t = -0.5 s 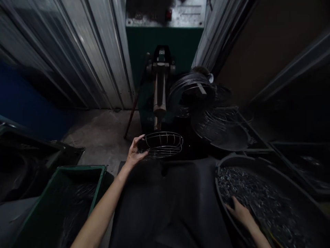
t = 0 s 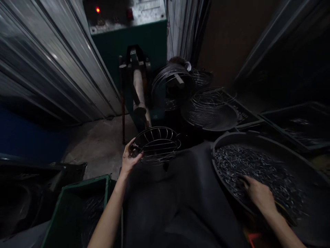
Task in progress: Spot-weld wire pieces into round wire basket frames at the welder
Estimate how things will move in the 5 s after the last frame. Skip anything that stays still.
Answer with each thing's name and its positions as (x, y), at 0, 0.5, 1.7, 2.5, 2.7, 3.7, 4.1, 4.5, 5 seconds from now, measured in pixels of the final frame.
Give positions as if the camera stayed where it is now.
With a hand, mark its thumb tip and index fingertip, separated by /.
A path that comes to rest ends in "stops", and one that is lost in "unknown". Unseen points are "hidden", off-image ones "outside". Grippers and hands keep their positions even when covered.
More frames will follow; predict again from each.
round wire basket frame: (157, 145) (160, 146) (155, 149) (151, 141) (151, 139) (155, 147) (154, 147) (155, 149) (154, 145)
short bent wire piece: hidden (205, 162) (153, 144) (148, 135) (147, 132) hidden hidden hidden hidden
left hand: (143, 152)/(135, 139) (149, 151)/(148, 138) (146, 154)/(148, 139) (145, 145)/(142, 132) (144, 144)/(142, 130) (145, 154)/(133, 141) (145, 153)/(144, 142) (146, 153)/(146, 140) (146, 149)/(143, 137)
right hand: (241, 179)/(238, 177) (207, 160)/(206, 160) (160, 147)/(153, 146) (156, 139)/(147, 140) (156, 136)/(148, 138) (231, 183)/(230, 182) unknown

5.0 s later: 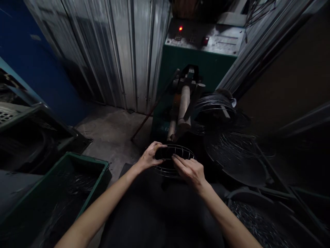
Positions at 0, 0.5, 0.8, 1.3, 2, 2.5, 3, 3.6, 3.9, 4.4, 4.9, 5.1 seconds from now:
round wire basket frame: (174, 161) (175, 153) (174, 151) (172, 151) (172, 158) (174, 165) (174, 165) (173, 163) (173, 159) (173, 156) stops
short bent wire piece: (174, 152) (174, 146) (173, 144) hidden hidden hidden hidden hidden hidden hidden hidden hidden
short bent wire piece: hidden hidden hidden hidden hidden hidden (197, 190) (170, 156) (170, 153) (171, 150) stops
left hand: (164, 160)/(167, 147) (163, 152)/(167, 141) (163, 152)/(166, 140) (158, 153)/(156, 136) (163, 163)/(159, 145) (163, 166)/(173, 152) (160, 166)/(167, 152) (158, 163)/(165, 149) (160, 160)/(165, 147) (159, 157)/(164, 145) stops
right hand: (177, 161)/(171, 157) (178, 155)/(171, 152) (178, 153)/(172, 151) (195, 171)/(193, 162) (243, 230)/(250, 234) (259, 237)/(261, 240) (198, 197)/(198, 187) (179, 165)/(170, 162) (178, 162)/(170, 159) (178, 158)/(171, 156) stops

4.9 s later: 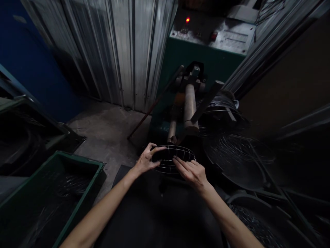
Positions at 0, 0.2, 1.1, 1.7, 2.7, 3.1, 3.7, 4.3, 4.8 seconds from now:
round wire basket frame: (174, 160) (174, 161) (172, 154) (169, 157) (178, 171) (179, 169) (177, 167) (175, 155) (174, 153)
short bent wire piece: hidden hidden hidden hidden (181, 167) (177, 158) (177, 157) (175, 150) hidden
left hand: (158, 161)/(165, 148) (158, 161)/(165, 148) (156, 158)/(154, 139) (152, 161)/(154, 145) (165, 170)/(174, 157) (165, 166)/(174, 153) (162, 164)/(170, 151) (161, 155)/(168, 143) (158, 156)/(158, 140)
right hand: (180, 164)/(172, 161) (180, 164)/(172, 160) (208, 184)/(205, 173) outside (183, 173)/(179, 168) (179, 167)/(175, 162) (181, 167)/(175, 162) (180, 158)/(173, 154) (224, 199)/(223, 189)

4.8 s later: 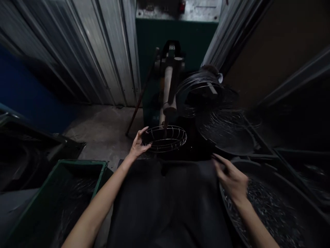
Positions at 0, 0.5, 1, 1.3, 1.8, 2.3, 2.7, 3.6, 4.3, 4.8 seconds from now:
round wire basket frame: (164, 138) (165, 149) (171, 148) (169, 152) (168, 154) (167, 147) (165, 144) (163, 140) (164, 150) (164, 168)
short bent wire piece: hidden hidden (214, 186) (185, 159) (167, 147) (165, 141) (163, 139) (163, 135) hidden hidden
left hand: (151, 145)/(146, 129) (152, 153)/(150, 138) (158, 153)/(160, 138) (156, 153)/(165, 140) (154, 155)/(160, 140) (155, 150)/(157, 136) (153, 148)/(156, 134) (152, 143)/(155, 130) (151, 154)/(142, 137) (151, 166)/(153, 152)
right hand: (213, 167)/(212, 159) (238, 212)/(240, 214) (217, 187)/(214, 186) (188, 164)/(186, 160) (175, 154)/(166, 150) (174, 148)/(162, 146) (172, 146)/(161, 145) (170, 141)/(161, 140) (228, 211)/(229, 210) (231, 215)/(229, 212)

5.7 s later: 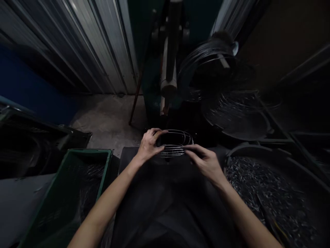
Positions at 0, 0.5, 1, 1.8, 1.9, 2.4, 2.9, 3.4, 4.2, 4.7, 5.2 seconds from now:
round wire basket frame: (174, 144) (169, 138) (169, 128) (165, 125) (166, 125) (170, 140) (173, 141) (176, 142) (169, 135) (167, 129) (165, 125)
short bent wire piece: (184, 148) (166, 129) (167, 122) (166, 119) hidden hidden hidden hidden hidden hidden hidden
short bent wire piece: hidden hidden hidden hidden hidden hidden hidden (178, 141) (168, 127) (166, 123) (165, 119)
left hand: (163, 144)/(168, 131) (158, 139)/(158, 124) (158, 131)/(158, 118) (153, 131)/(150, 113) (153, 131)/(146, 113) (156, 143)/(149, 126) unknown
right hand: (189, 152)/(185, 149) (174, 137)/(163, 134) (174, 130)/(163, 127) (178, 130)/(168, 125) (197, 139)/(193, 131) (234, 192)/(231, 190) (266, 205)/(262, 214) (181, 147)/(176, 141) (175, 135)/(165, 133) (173, 132)/(162, 129) (172, 128)/(161, 125)

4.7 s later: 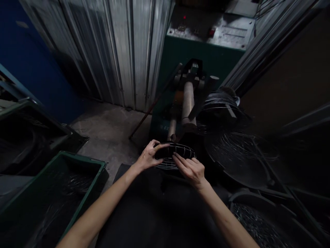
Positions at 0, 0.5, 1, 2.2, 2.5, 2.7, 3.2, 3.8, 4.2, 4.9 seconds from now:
round wire basket frame: (174, 157) (173, 152) (172, 150) (175, 172) (178, 173) (177, 173) (178, 166) (174, 154) (174, 152) (174, 164)
short bent wire piece: hidden hidden hidden (212, 213) (185, 180) (179, 167) (177, 156) (174, 146) (174, 146) hidden
left hand: (162, 158)/(169, 145) (161, 154)/(169, 141) (156, 154)/(152, 137) (163, 170)/(166, 156) (165, 172)/(172, 158) (165, 172)/(173, 158) (165, 165)/(169, 150) (163, 154)/(167, 141) (162, 152)/(162, 137) (162, 168)/(160, 154)
right hand: (179, 162)/(170, 156) (179, 157)/(170, 152) (212, 188)/(210, 178) (218, 215)/(214, 212) (191, 186)/(186, 179) (181, 174)/(176, 165) (183, 167)/(173, 163) (180, 156)/(170, 153) (182, 158)/(171, 153) outside

